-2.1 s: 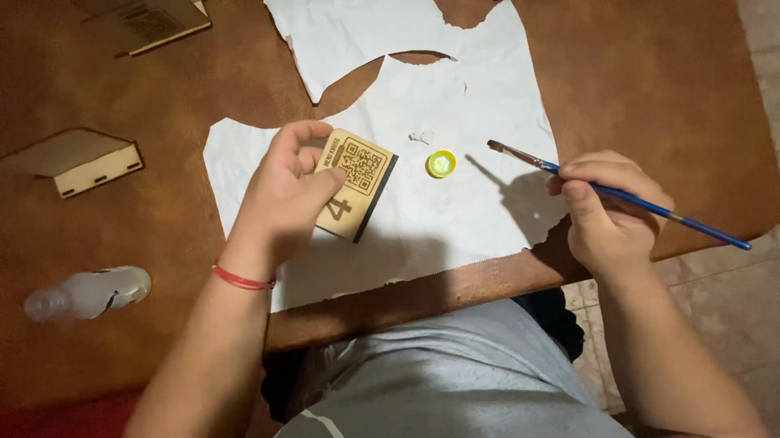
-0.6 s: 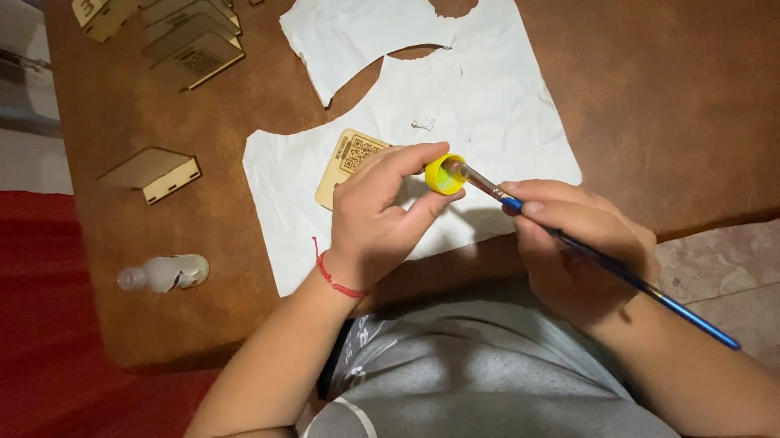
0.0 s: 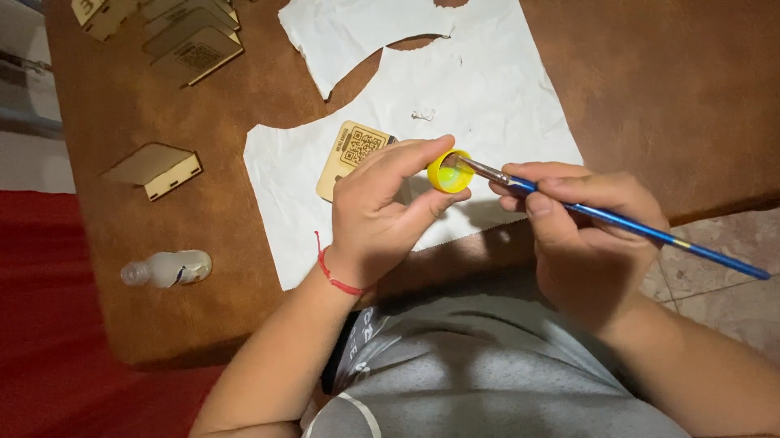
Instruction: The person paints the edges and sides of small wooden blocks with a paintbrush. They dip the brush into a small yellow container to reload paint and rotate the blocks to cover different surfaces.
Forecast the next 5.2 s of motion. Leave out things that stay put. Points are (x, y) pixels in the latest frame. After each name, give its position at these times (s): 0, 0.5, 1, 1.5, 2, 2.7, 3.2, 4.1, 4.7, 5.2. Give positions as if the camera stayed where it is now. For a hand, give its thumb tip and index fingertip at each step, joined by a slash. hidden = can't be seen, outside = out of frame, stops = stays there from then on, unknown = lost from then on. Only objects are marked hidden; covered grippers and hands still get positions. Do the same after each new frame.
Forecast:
wooden stand engraved with a QR code and number 4: (352, 158) (352, 158) (352, 158) (352, 158) (352, 158) (352, 158) (352, 158) (352, 158) (352, 158) (382, 177)
small yellow paint cap: (451, 172) (459, 190) (466, 215) (473, 205) (472, 213) (468, 216) (469, 214) (480, 143) (448, 149) (448, 149)
blue-handled paintbrush: (607, 217) (616, 223) (626, 223) (637, 221) (634, 212) (626, 232) (627, 228) (635, 148) (572, 163) (454, 186)
left hand: (460, 189)/(447, 146) (457, 215)/(477, 163) (443, 215)/(508, 188) (471, 229)/(496, 152) (444, 187)/(486, 195) (464, 178)/(491, 213) (461, 168)/(486, 210) (481, 159)/(484, 131) (306, 166)/(315, 143) (349, 153)/(360, 167)
right hand: (536, 187)/(548, 192) (550, 202)/(568, 208) (565, 222)/(589, 220) (576, 221)/(596, 213) (583, 219)/(598, 208) (562, 226)/(586, 236) (563, 215)/(583, 219) (610, 143)/(618, 142) (548, 165)/(563, 152) (420, 180)/(409, 178)

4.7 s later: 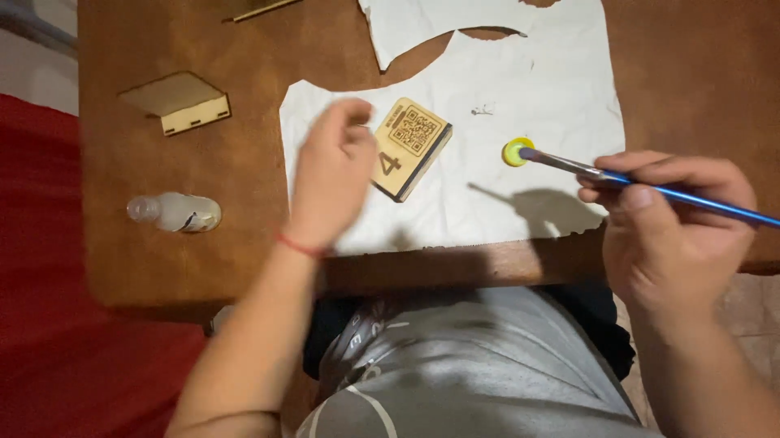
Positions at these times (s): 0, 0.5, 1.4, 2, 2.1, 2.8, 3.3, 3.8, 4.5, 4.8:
wooden stand engraved with a QR code and number 4: (406, 148) (430, 165) (424, 168) (424, 176) (424, 175) (415, 174) (415, 181) (424, 182) (423, 185) (428, 189)
blue-handled paintbrush: (658, 190) (523, 189) (508, 247) (530, 219) (526, 231) (514, 223) (498, 249) (545, 199) (532, 239) (532, 266)
left hand: (359, 135)/(372, 113) (407, 131)/(411, 150) (396, 164)/(430, 155) (387, 167)/(404, 185) (387, 166)/(414, 179) (372, 159)/(371, 201) (369, 159)/(405, 189) (371, 156)/(432, 175) (378, 161)/(430, 162) (390, 177)/(439, 172)
right hand: (632, 187)/(650, 177) (485, 175)/(473, 170) (462, 223)/(453, 222) (461, 213)/(459, 209) (463, 228)/(458, 228) (455, 210)/(445, 206) (439, 243)/(430, 230) (486, 173)/(475, 175) (484, 210)/(476, 206) (468, 250)/(471, 236)

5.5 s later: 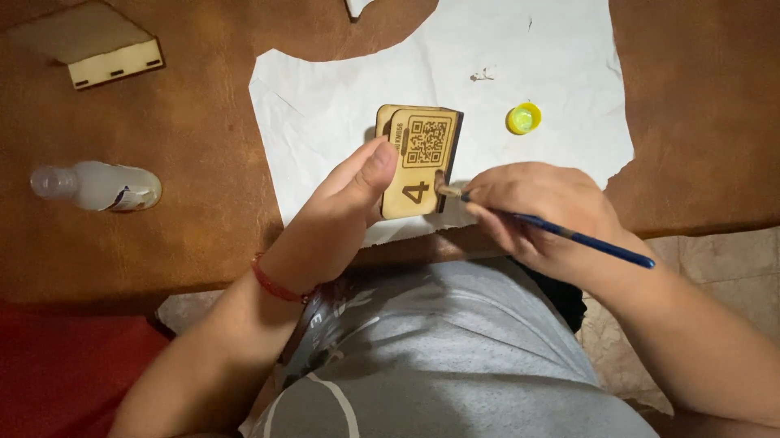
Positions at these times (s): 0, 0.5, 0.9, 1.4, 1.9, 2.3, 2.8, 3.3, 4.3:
wooden stand engraved with a QR code and number 4: (419, 161) (421, 165) (405, 162) (406, 161) (410, 162) (403, 162) (400, 165) stops
blue-handled paintbrush: (545, 225) (602, 153) (527, 229) (543, 160) (559, 119) (533, 114) (513, 153) (501, 174) (534, 137)
left hand: (394, 147)/(440, 147) (386, 142)/(440, 133) (369, 131)/(427, 132) (356, 121)/(431, 130) (366, 119)/(438, 122) (361, 126)/(425, 165) (354, 122)/(428, 129) (349, 120)/(430, 130) (328, 128)/(428, 132)
right hand: (469, 209)/(477, 207) (506, 121)/(516, 120) (470, 194)/(480, 195) (465, 129)/(487, 141) (466, 94)/(473, 104) (442, 113)/(454, 117) (431, 137)/(443, 141) (425, 156)/(436, 151) (419, 117)/(436, 131)

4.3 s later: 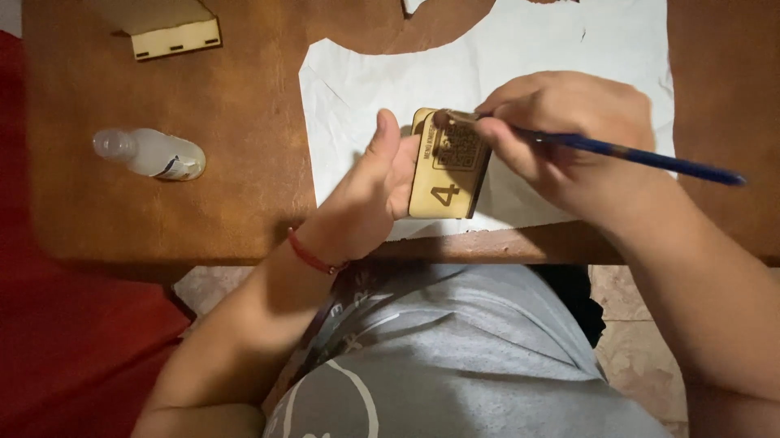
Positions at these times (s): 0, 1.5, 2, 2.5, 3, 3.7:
blue-handled paintbrush: (587, 145) (571, 185) (582, 201) (587, 198) (592, 180) (607, 276)
left hand: (387, 117)/(476, 132) (405, 116)/(482, 125) (411, 124)/(488, 139) (415, 124)/(489, 133) (413, 120)/(484, 127) (414, 116)/(482, 122)
right hand: (473, 115)/(484, 132) (493, 178)/(517, 189) (500, 172)/(541, 198) (503, 169)/(536, 187) (498, 181)/(531, 211) (532, 259)/(540, 266)

